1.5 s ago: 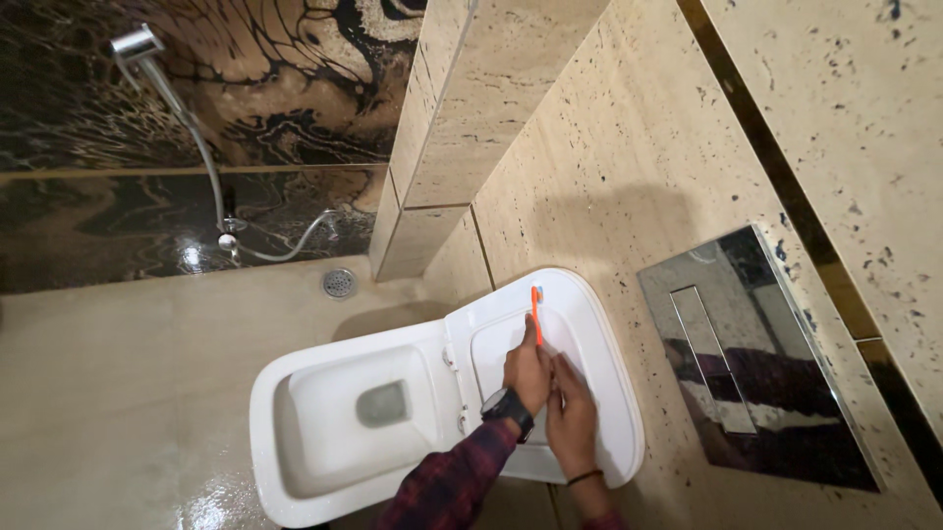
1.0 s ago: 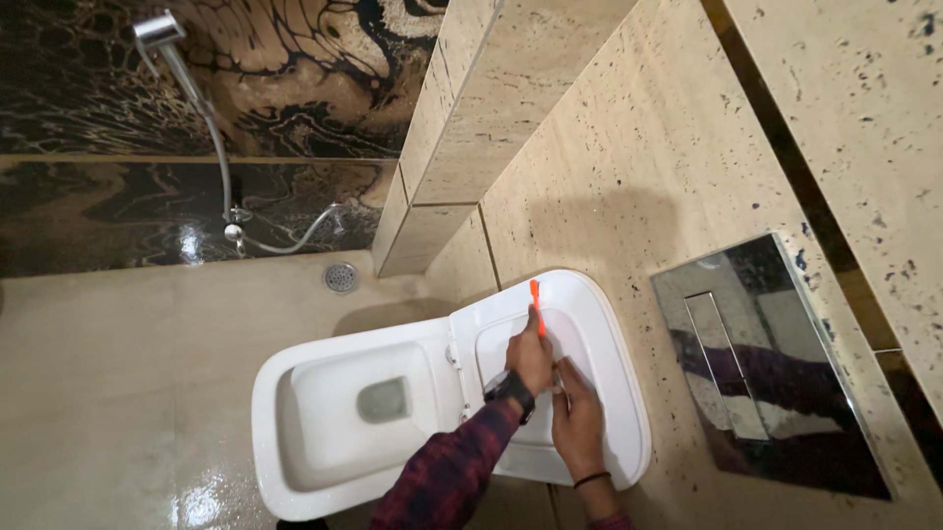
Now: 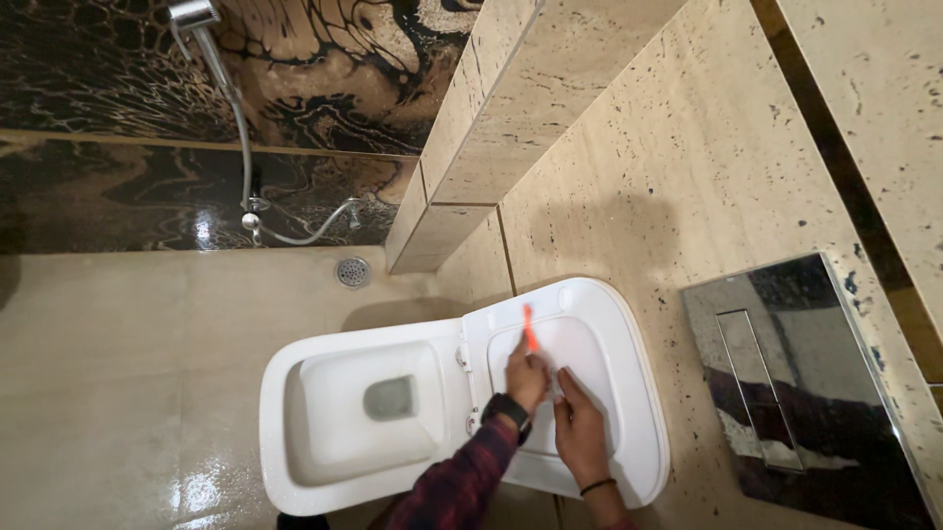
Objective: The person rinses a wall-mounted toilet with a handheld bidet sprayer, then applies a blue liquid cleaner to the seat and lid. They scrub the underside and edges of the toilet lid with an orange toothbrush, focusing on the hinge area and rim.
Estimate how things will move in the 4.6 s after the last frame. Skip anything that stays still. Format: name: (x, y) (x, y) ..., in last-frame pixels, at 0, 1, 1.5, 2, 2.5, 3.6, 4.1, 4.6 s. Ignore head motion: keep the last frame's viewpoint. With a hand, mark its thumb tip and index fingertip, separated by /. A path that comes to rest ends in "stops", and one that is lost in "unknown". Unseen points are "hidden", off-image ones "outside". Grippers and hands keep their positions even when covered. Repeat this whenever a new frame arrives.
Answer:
orange toothbrush: (530, 339) (549, 331) (545, 324) (544, 325) (544, 321) (528, 312) (535, 318) (527, 313)
left hand: (534, 359)/(533, 336) (548, 356)/(548, 333) (540, 352)/(544, 325) (546, 345)/(546, 317) (545, 342)/(543, 316) (525, 333)/(535, 304) (526, 333)/(541, 304) (525, 336)/(530, 302)
right hand: (561, 398)/(564, 372) (556, 387)/(557, 361) (543, 376)/(551, 351) (549, 380)/(559, 358) (542, 374)/(555, 351) (500, 342)/(525, 331) (500, 358)/(531, 347) (507, 377)/(528, 366)

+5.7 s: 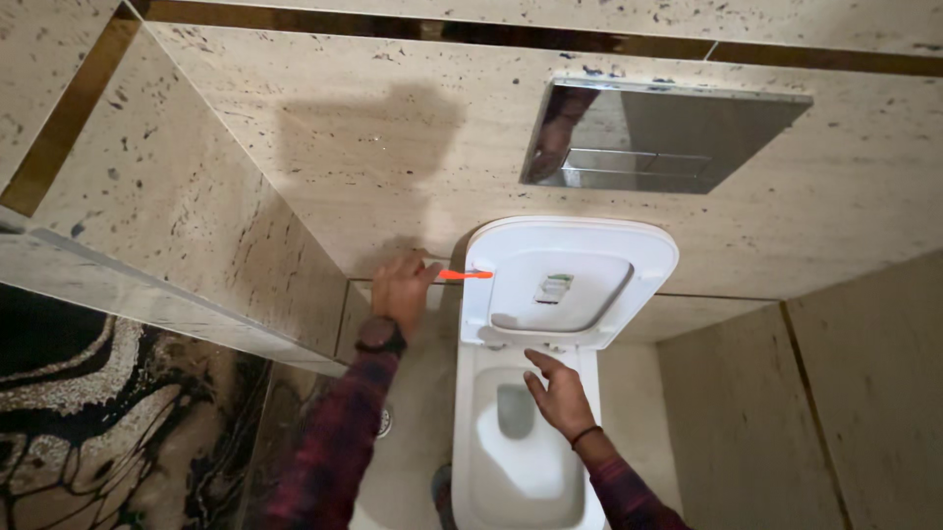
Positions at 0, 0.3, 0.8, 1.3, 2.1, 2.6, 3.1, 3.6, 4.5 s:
orange toothbrush: (451, 275) (449, 264) (438, 263) (436, 289) (439, 292) (449, 301) (448, 313) (452, 312) (442, 317)
left hand: (424, 283)/(435, 270) (422, 267)/(434, 254) (412, 265)/(424, 254) (414, 284)/(424, 279) (417, 286)/(422, 284) (423, 296)/(430, 293) (432, 305)/(436, 302) (436, 306)/(442, 303) (429, 314)/(429, 316)
right hand: (526, 375)/(528, 352) (529, 382)/(532, 359) (530, 390)/(533, 368) (526, 390)/(529, 364) (511, 395)/(519, 353) (525, 408)/(533, 372) (530, 410)/(538, 374) (540, 416)/(548, 381) (555, 417)/(564, 384)

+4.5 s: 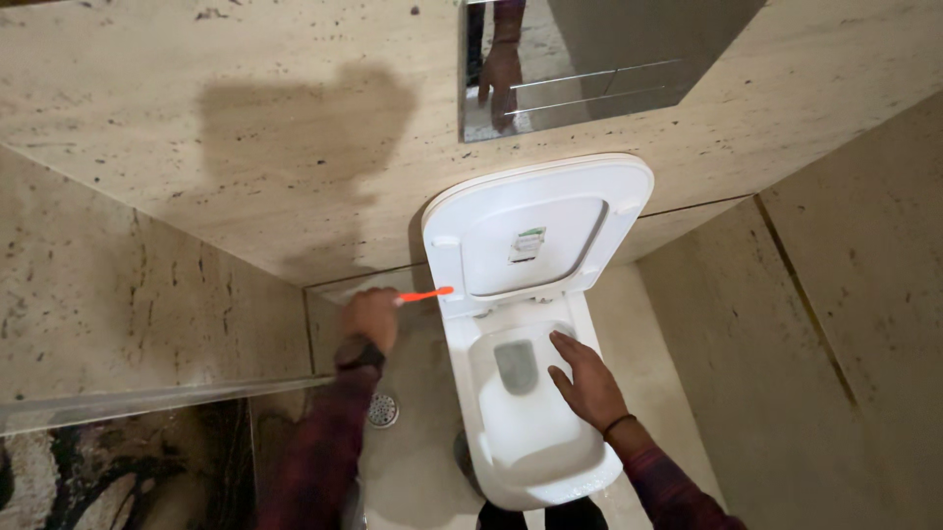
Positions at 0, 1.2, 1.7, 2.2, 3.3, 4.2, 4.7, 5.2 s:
orange toothbrush: (413, 297) (431, 301) (415, 318) (426, 313) (415, 325) (400, 269) (368, 245) (391, 245)
left hand: (397, 299)/(399, 299) (407, 305)/(412, 301) (401, 326)/(406, 317) (400, 321)/(408, 312) (407, 329)/(407, 330) (376, 286)/(379, 274) (343, 256)/(349, 242) (369, 265)/(371, 259)
right hand: (552, 369)/(553, 334) (545, 366)/(547, 331) (544, 367)/(545, 331) (537, 373)/(535, 336) (550, 390)/(546, 355) (523, 374)/(516, 337) (521, 357)/(514, 319) (530, 356)/(521, 319)

